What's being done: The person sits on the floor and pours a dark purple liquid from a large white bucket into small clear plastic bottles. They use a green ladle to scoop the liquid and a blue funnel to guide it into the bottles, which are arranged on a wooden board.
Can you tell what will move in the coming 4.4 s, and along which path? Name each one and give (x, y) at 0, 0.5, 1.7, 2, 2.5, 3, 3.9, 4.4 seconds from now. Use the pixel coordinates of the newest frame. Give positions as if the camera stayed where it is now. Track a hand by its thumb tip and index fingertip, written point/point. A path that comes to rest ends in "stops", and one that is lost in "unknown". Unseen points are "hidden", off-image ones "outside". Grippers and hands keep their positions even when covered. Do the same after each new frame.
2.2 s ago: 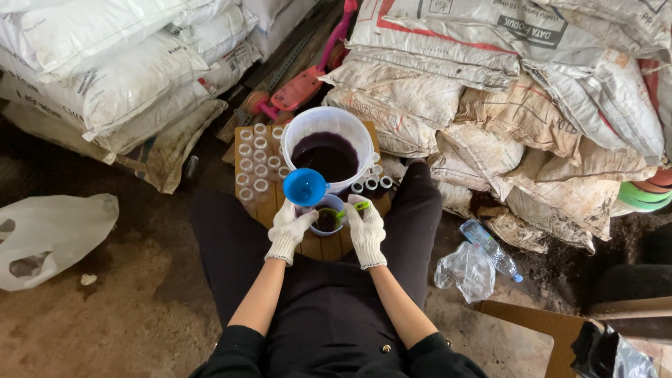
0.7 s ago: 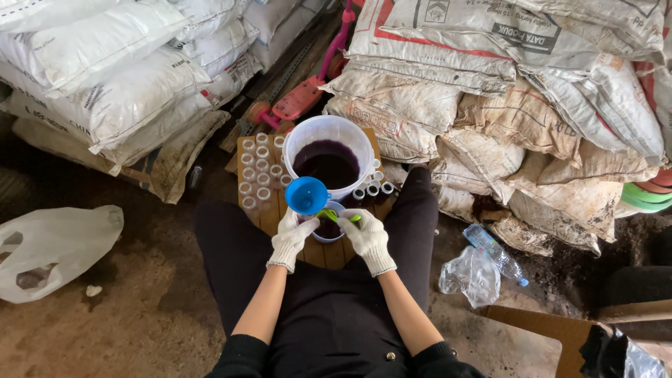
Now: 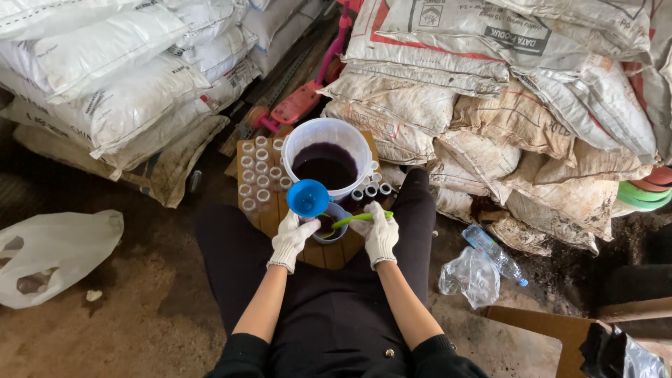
green plastic ladle: (351, 218) (353, 214) (353, 219) (347, 224) (360, 219) (384, 199) (353, 188) (369, 182)
blue plastic funnel: (308, 198) (293, 193) (305, 198) (305, 198) (306, 197) stops
right hand: (366, 205)/(370, 211) (388, 200)/(380, 205) (375, 203)/(371, 213) (362, 207)/(360, 218) (401, 197)/(382, 206) (451, 187)/(418, 193) (419, 189)/(405, 189) (431, 189)/(417, 197)

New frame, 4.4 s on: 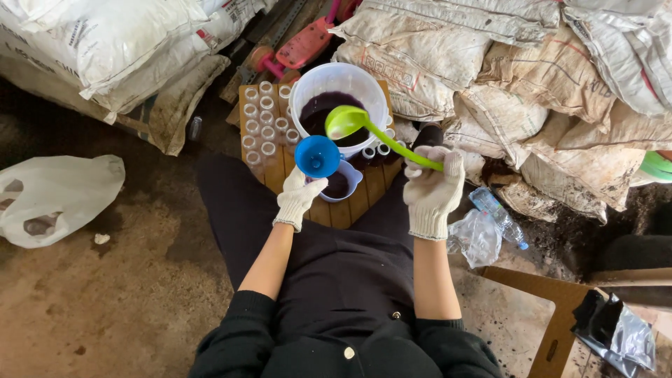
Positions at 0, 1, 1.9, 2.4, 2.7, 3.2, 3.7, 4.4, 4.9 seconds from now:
green plastic ladle: (386, 140) (343, 188) (351, 184) (363, 175) (359, 179) (348, 179) (354, 177) (378, 170) (404, 154)
right hand: (457, 151)/(439, 158) (348, 197)/(349, 190) (382, 166)/(371, 172) (399, 166)/(381, 174) (380, 168)/(374, 176) (356, 184)/(358, 178) (367, 166)/(370, 169) (411, 154)/(414, 160) (453, 141)/(439, 148)

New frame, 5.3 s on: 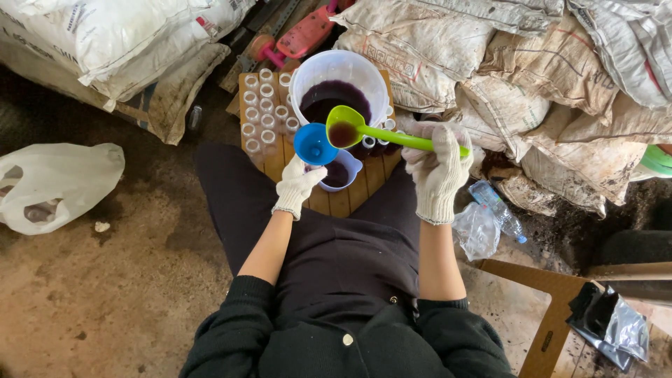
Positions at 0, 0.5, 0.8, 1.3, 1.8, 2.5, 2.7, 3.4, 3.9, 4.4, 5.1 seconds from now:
green plastic ladle: (391, 136) (379, 137) (378, 137) (378, 137) (374, 134) (394, 113) (408, 126) (361, 166) (350, 173) (348, 177) (352, 171)
right hand: (446, 124)/(436, 134) (430, 134)/(424, 141) (427, 134)/(423, 139) (423, 139)/(426, 150) (426, 147)/(433, 157) (467, 140)/(467, 151) (469, 139)/(466, 151) (376, 155)/(385, 153) (355, 162)/(359, 160) (345, 158)/(349, 157) (356, 153)/(358, 154)

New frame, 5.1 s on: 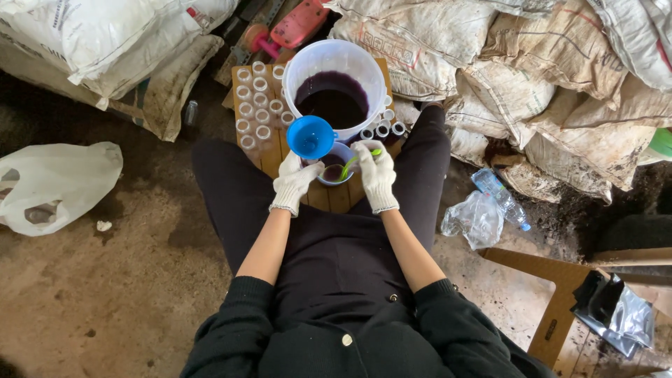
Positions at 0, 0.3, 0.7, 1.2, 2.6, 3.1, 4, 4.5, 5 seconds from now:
green plastic ladle: (350, 164) (355, 164) (360, 162) (386, 149) (366, 126) (359, 128) (357, 142) (393, 146) (350, 166)
blue plastic funnel: (310, 138) (312, 138) (309, 138) (308, 137) (312, 142) (312, 141) (312, 140) (294, 140) (284, 138)
left hand: (318, 166)/(311, 162) (320, 167)/(310, 160) (320, 166)/(308, 159) (320, 163)/(310, 157) (321, 164)/(309, 158) (321, 166)/(310, 157) (322, 167)/(312, 160) (313, 159)/(299, 152) (312, 158)/(300, 150)
right hand: (353, 145)/(355, 146) (366, 146)/(367, 147) (387, 146)/(384, 146) (430, 127)/(425, 130) (390, 131)/(394, 134) (383, 143)/(393, 145) (396, 157)/(398, 160) (447, 139)/(430, 149) (358, 158)/(362, 152)

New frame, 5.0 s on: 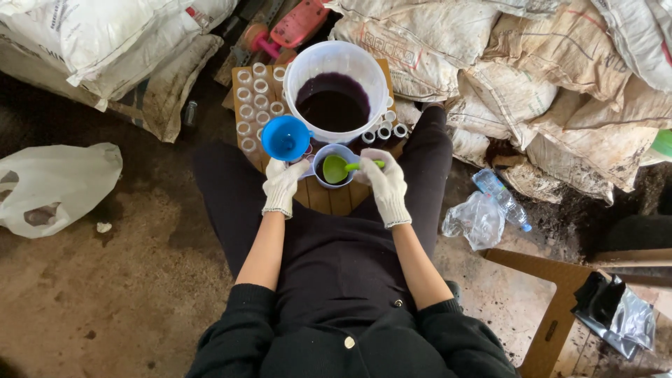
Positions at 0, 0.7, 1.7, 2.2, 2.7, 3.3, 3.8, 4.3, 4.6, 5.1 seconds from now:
green plastic ladle: (352, 167) (365, 164) (421, 100) (377, 79) (366, 77) (363, 75) (349, 79) (348, 91) (352, 96) (355, 92)
blue plastic funnel: (286, 139) (287, 139) (337, 171) (332, 163) stops
pale blue measuring jug: (334, 166) (338, 169) (386, 103) (345, 79) (337, 72) (334, 84) (334, 89) (336, 93) (335, 100) (338, 90)
left hand: (313, 159)/(301, 150) (313, 162)/(299, 150) (331, 186)/(327, 174) (312, 181)/(318, 162) (319, 75)/(301, 73) (315, 78)/(300, 85) (322, 68)/(303, 87) (325, 73)/(304, 91) (330, 100)/(304, 107) (334, 86)/(305, 86)
right hand: (360, 159)/(364, 153) (344, 186)/(351, 181) (410, 116)/(408, 122) (362, 95)/(360, 100) (354, 95)/(348, 104) (385, 67)/(389, 69) (350, 88)/(363, 64) (340, 99)/(344, 82) (349, 110)/(352, 94) (361, 103)/(359, 94)

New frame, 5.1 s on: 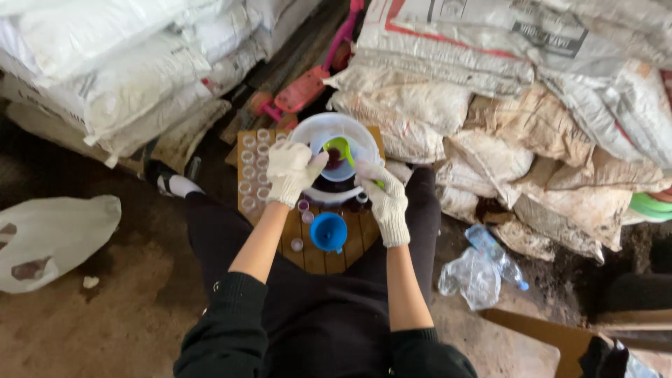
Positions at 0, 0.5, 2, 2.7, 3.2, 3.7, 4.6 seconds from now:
green plastic ladle: (351, 161) (338, 156) (342, 165) (338, 169) (350, 163) (336, 168) (339, 169)
pale blue measuring jug: (336, 155) (328, 146) (322, 150) (324, 152) (322, 150) (322, 157) (321, 156)
left hand: (332, 152)/(306, 151) (317, 140)/(298, 150) (305, 149)/(292, 145) (308, 144)/(296, 151) (296, 146)/(286, 140) (291, 145)/(291, 143) (286, 146)/(285, 142)
right hand: (356, 170)/(354, 162) (343, 176)/(338, 172) (350, 176)/(351, 171) (351, 171)/(349, 167) (379, 171)/(379, 172) (347, 194)/(343, 188) (371, 171)/(369, 167)

